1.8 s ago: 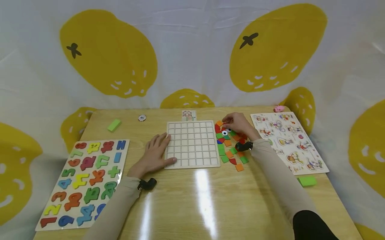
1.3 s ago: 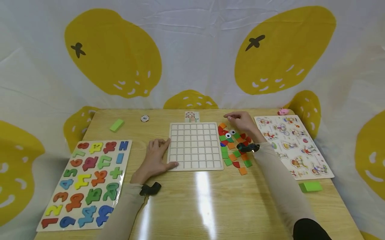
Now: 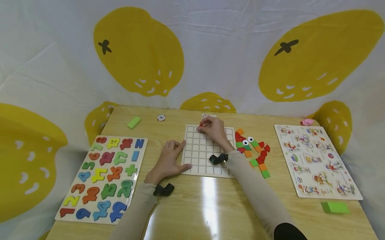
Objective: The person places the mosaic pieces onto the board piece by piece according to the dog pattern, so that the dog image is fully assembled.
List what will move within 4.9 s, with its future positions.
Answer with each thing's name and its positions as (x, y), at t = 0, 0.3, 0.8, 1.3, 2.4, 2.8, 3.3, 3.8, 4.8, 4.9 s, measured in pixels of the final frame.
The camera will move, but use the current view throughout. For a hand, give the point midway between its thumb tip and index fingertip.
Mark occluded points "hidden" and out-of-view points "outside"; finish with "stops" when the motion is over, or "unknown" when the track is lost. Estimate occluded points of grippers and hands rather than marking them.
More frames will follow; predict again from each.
orange square tile: (241, 131) (241, 131) (241, 131) (241, 131) (218, 123) (203, 129) stops
red quarter-circle tile: (237, 135) (237, 135) (237, 135) (237, 135) (237, 135) (237, 135) (237, 135) (237, 135) (228, 123) (220, 124)
right hand: (198, 126) (195, 126) (195, 128) (206, 125) (217, 125) (201, 130) (203, 130) (209, 126) (228, 123) (221, 124)

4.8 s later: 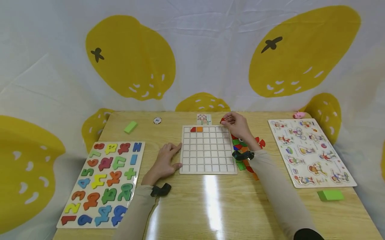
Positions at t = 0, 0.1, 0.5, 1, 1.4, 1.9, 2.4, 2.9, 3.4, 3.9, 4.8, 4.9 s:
red quarter-circle tile: (223, 121) (214, 123) (205, 128) stops
red quarter-circle tile: (234, 136) (234, 136) (234, 136) (234, 136) (234, 136) (234, 136) (236, 135) (224, 125) (189, 132) (187, 135) stops
right hand: (223, 121) (215, 123) (205, 128) (215, 123) (237, 131) (241, 133) (235, 136) (223, 124) (190, 131) (186, 134) (189, 133) (201, 131)

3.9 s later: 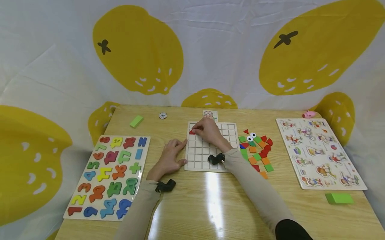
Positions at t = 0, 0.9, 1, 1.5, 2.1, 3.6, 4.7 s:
green square tile: (242, 139) (242, 139) (242, 139) (242, 139) (244, 139) (193, 137) (193, 137)
right hand: (192, 131) (194, 130) (207, 129) (254, 137) (243, 139) (193, 138) (262, 134)

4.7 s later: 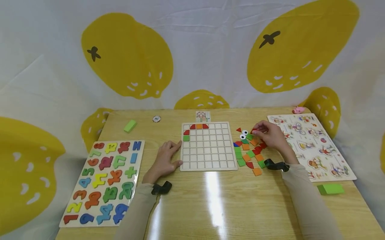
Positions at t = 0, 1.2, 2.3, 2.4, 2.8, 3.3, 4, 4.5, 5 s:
red quarter-circle tile: (254, 131) (186, 144) stops
round eye tile: (245, 133) (245, 133) (239, 128) (231, 125) (198, 128) (193, 132) stops
right hand: (253, 132) (187, 143) (239, 126) (231, 124) (198, 127) (193, 132) (192, 132) (205, 131) (243, 131)

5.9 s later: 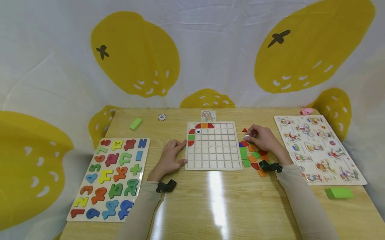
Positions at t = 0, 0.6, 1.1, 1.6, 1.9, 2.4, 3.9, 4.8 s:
round eye tile: (247, 137) (211, 132) stops
red triangle tile: (244, 131) (244, 131) (244, 131) (244, 131) (244, 131) (244, 129) (205, 131) (205, 132)
right hand: (247, 136) (212, 130) (211, 132) (211, 132) (211, 132) (240, 124) (204, 133) (251, 138)

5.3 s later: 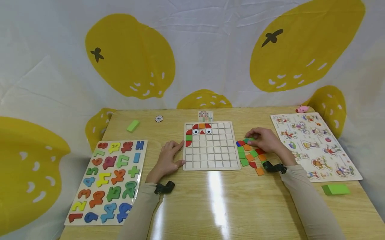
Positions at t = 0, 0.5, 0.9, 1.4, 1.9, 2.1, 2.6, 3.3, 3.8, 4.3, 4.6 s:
red square tile: (242, 143) (242, 142) (230, 130) (208, 137) stops
red rounded tile: (267, 140) (267, 140) (267, 140) (267, 140) (267, 140) (267, 140) (268, 139) (235, 134) (209, 143) stops
right hand: (248, 140) (241, 143) (230, 131) (209, 136) (209, 138) (211, 136) (268, 137) (237, 136) (210, 143) stops

